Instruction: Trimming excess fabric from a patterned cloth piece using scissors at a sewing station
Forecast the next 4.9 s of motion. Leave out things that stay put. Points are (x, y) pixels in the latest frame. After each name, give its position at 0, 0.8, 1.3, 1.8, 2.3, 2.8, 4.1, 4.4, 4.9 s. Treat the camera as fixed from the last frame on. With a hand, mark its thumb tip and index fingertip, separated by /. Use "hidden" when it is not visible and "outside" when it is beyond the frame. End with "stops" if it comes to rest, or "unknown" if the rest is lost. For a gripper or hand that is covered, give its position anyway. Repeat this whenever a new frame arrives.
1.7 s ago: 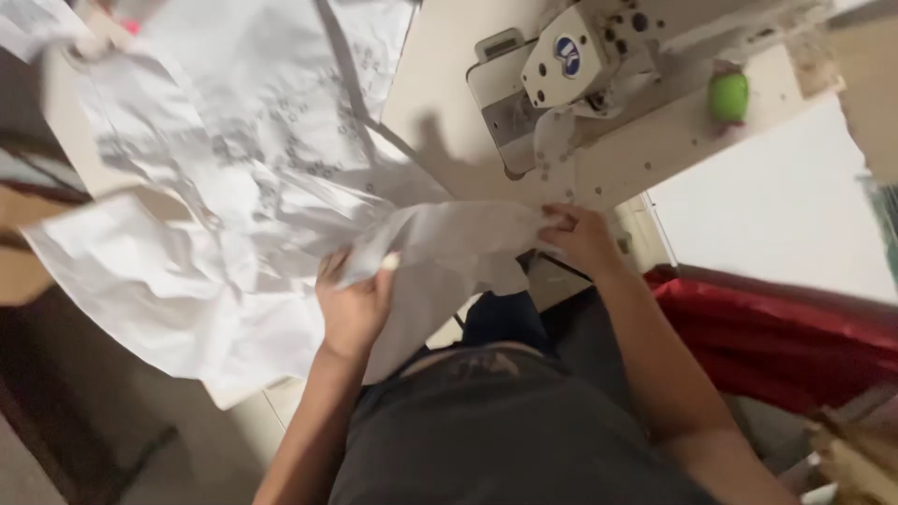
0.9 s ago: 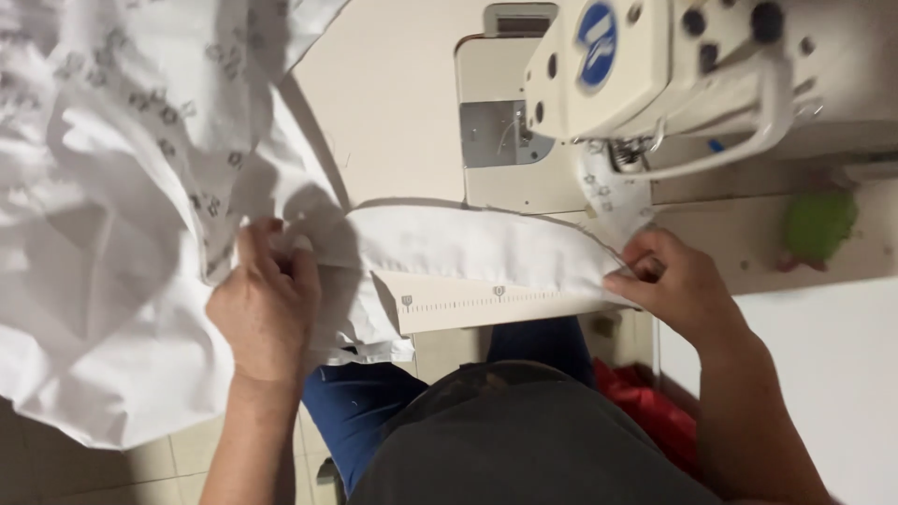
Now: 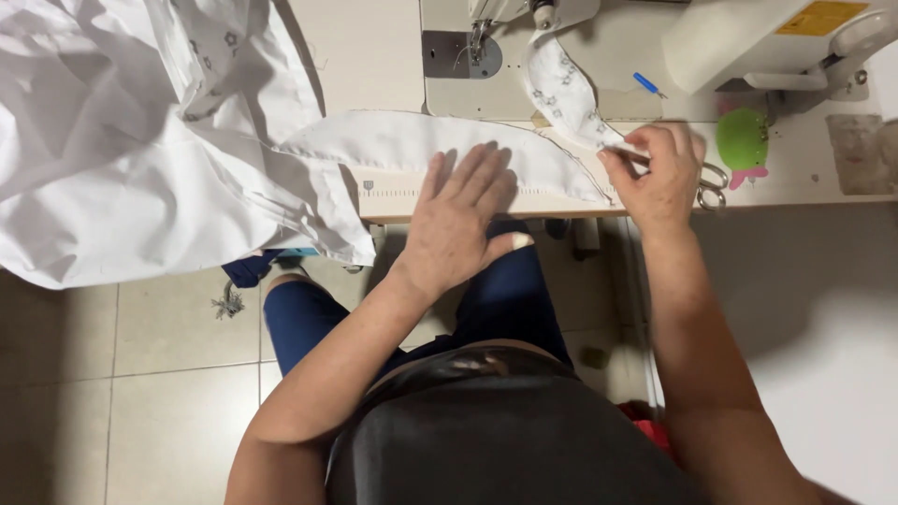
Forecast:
plain white curved fabric piece: (449, 147) (463, 99) (478, 90) (467, 79) stops
flower-patterned curved fabric piece: (561, 91) (561, 91) (561, 91) (561, 91) (561, 91) (561, 91) (537, 112) (546, 97) (520, 102)
left hand: (533, 243)/(513, 172) (528, 238)/(531, 170) (521, 247)/(541, 178) (517, 238)/(539, 175) (515, 236)/(537, 174) (518, 234)/(541, 172) (562, 96)/(568, 98) (558, 70)/(570, 87) (555, 80)/(548, 89)
right hand: (596, 151)/(631, 138) (579, 137)/(586, 139) (562, 141)/(570, 134) (556, 133)/(564, 135) (557, 136)/(561, 138) (682, 159)/(686, 181) (579, 119)/(596, 91) (566, 153)/(580, 138) (557, 163)/(561, 162)

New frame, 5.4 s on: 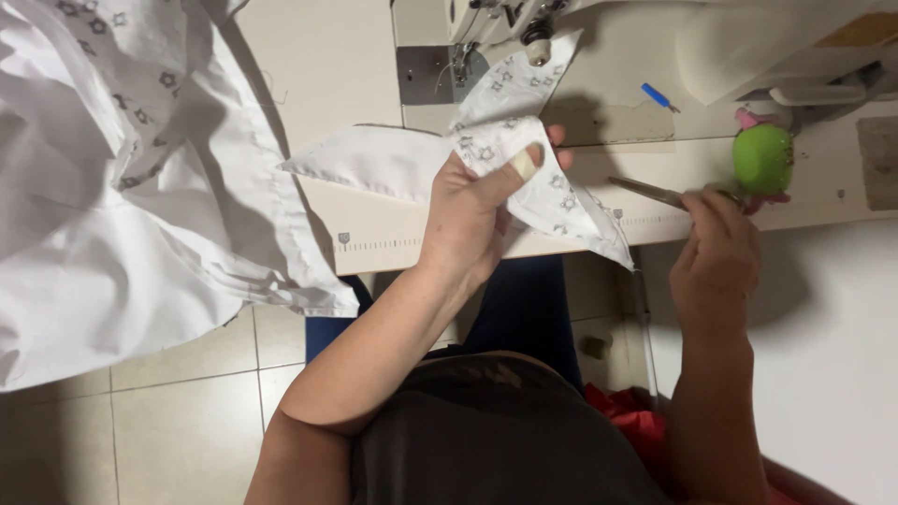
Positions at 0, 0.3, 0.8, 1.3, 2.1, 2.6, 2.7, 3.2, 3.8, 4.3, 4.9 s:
metal scissors: (679, 201) (683, 204) (685, 259) (598, 270) (613, 268) (575, 276) (575, 275) (583, 272) (582, 273) (631, 269) (627, 287)
left hand: (536, 160)/(534, 124) (547, 173)/(540, 128) (541, 168)/(527, 110) (552, 182)/(534, 118) (540, 184)/(523, 119) (547, 185)/(526, 117) (547, 186)/(527, 116) (556, 188)/(536, 120) (559, 192)/(539, 117) (555, 188)/(539, 119) (549, 189)/(555, 127)
right hand: (701, 223)/(688, 196) (721, 246)/(695, 201) (682, 315)/(705, 237) (596, 356)/(562, 304) (603, 343)/(573, 316) (513, 323)/(568, 299) (516, 322)/(575, 301) (523, 312)/(580, 297) (523, 319)/(580, 298) (556, 318)/(600, 297) (594, 346)/(636, 302)

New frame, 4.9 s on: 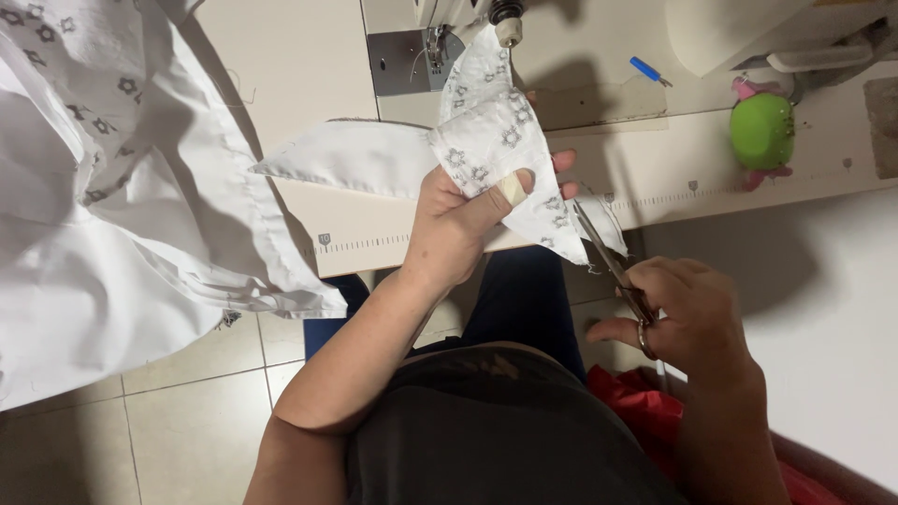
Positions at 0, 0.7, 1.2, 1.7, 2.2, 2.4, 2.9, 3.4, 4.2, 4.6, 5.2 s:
flower-patterned curved fabric piece: (485, 140) (486, 138) (503, 151) (519, 184) (509, 317) (469, 307) (416, 288) (448, 179) (437, 161) (454, 159) (453, 157)
metal scissors: (620, 278) (610, 276) (674, 187) (671, 142) stops
left hand: (526, 184)/(532, 115) (525, 181)/(528, 113) (543, 203)/(559, 158) (542, 250)/(559, 230) (483, 359)/(461, 356) (404, 328)/(440, 315) (312, 270)/(344, 284) (305, 155)/(305, 162) (302, 149)/(289, 138) (427, 230)/(458, 164) (441, 190)/(453, 163)
right hand: (589, 339)/(631, 291) (577, 340)/(616, 294) (653, 248)/(673, 194) (549, 226)/(559, 224) (522, 374)/(459, 276) (506, 330)/(519, 295) (475, 332)/(468, 296) (560, 191)/(568, 173) (567, 173)/(589, 137) (445, 259)/(464, 196) (531, 196)/(535, 185)

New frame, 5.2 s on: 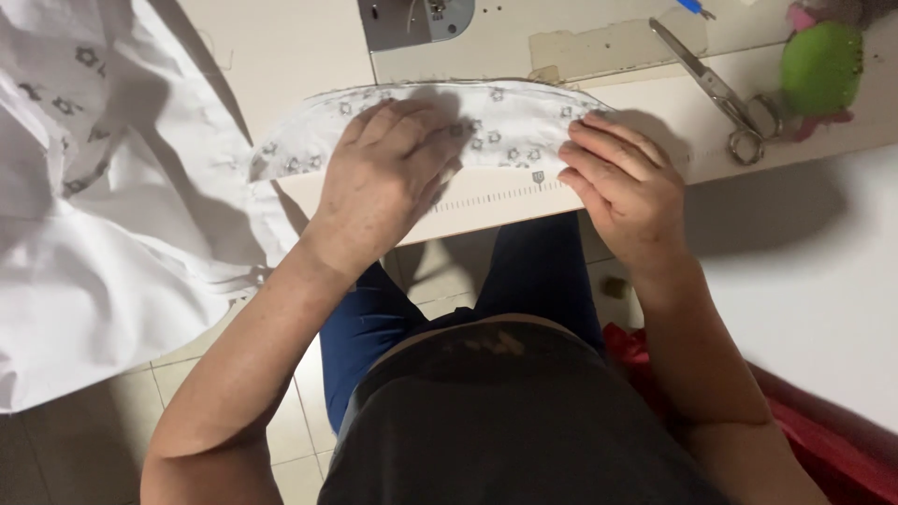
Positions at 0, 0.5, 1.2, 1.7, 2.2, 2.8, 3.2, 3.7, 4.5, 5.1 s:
flower-patterned curved fabric piece: (470, 123) (459, 116) (463, 105) (468, 116) (460, 142) (427, 205) (422, 207) (423, 208) (426, 205) (424, 198)
metal scissors: (713, 87) (713, 87) (713, 87) (713, 87) (713, 87) (713, 87) (713, 87) (722, 100) (594, 324) (570, 325)
left hand: (457, 161)/(470, 130) (459, 162)/(481, 135) (511, 238)/(515, 151) (501, 235)/(511, 161) (572, 322)/(569, 288) (527, 261)/(527, 261) (510, 273)/(502, 271) (509, 259)/(458, 303) (515, 253)/(510, 248) (507, 253)/(505, 250)
right hand: (558, 163)/(563, 151) (544, 153)/(547, 157) (534, 167)/(549, 136) (582, 206)/(584, 191) (614, 227)/(605, 216) (568, 307)/(586, 272) (688, 203)/(685, 201) (757, 152)/(759, 106) (570, 375)/(589, 321) (543, 377)/(558, 323)

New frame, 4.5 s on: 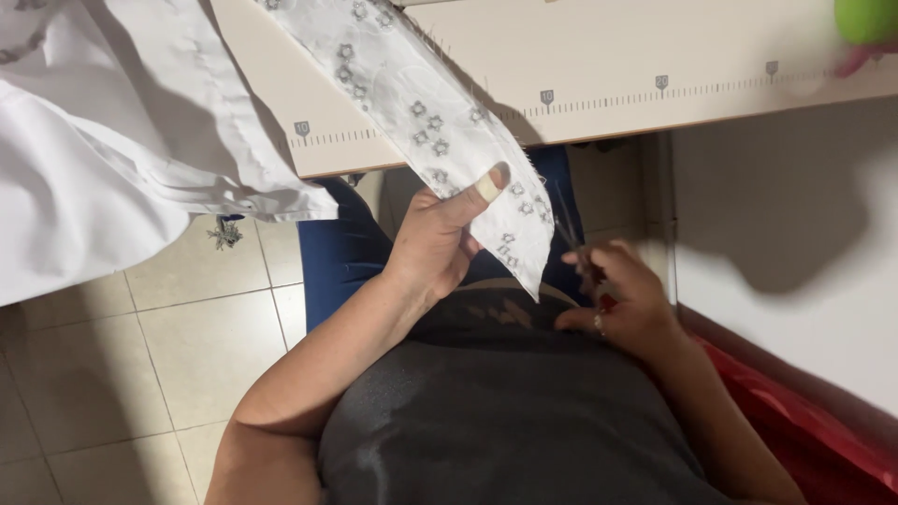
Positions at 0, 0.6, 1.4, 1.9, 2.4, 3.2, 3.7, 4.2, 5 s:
flower-patterned curved fabric piece: (407, 105) (407, 103) (405, 102) (407, 104) (405, 107) (409, 106) (412, 106) (427, 96) (397, 91)
metal scissors: (586, 267) (562, 268) (566, 267) (559, 260) (560, 257) (556, 250) (557, 250) (560, 248) (550, 243)
left hand: (505, 170)/(501, 171) (497, 175)/(496, 177) (519, 182)/(503, 165) (522, 192)/(502, 169) (521, 193)/(502, 167) (522, 203)/(505, 181) (513, 203)/(498, 185) (433, 164)/(463, 193) (361, 156)/(358, 138)
right hand: (556, 319)/(582, 261) (528, 319)/(548, 263) (540, 315)/(560, 277) (532, 307)/(553, 268) (532, 312)/(553, 271) (527, 305)/(551, 258) (529, 298)/(551, 264) (531, 293)/(551, 264) (525, 292)/(542, 260)

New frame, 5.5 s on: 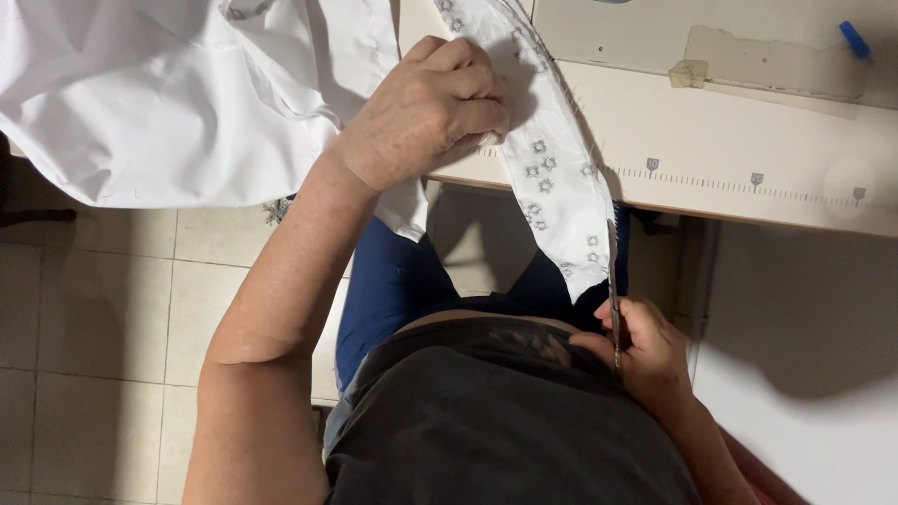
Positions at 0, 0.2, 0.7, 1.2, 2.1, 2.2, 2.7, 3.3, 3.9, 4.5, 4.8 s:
flower-patterned curved fabric piece: (533, 119) (535, 120) (538, 119) (544, 120) (544, 139) (549, 139) (546, 142) (544, 142) (551, 144) stops
left hand: (504, 130)/(506, 124) (499, 136)/(503, 134) (499, 130)/(505, 136) (524, 157)/(502, 138) (547, 182)/(559, 210) (551, 186)/(560, 208) (565, 209)/(567, 219) (560, 214)/(560, 228) (574, 213)/(573, 229) (577, 210)/(581, 214) (551, 199)/(559, 206)

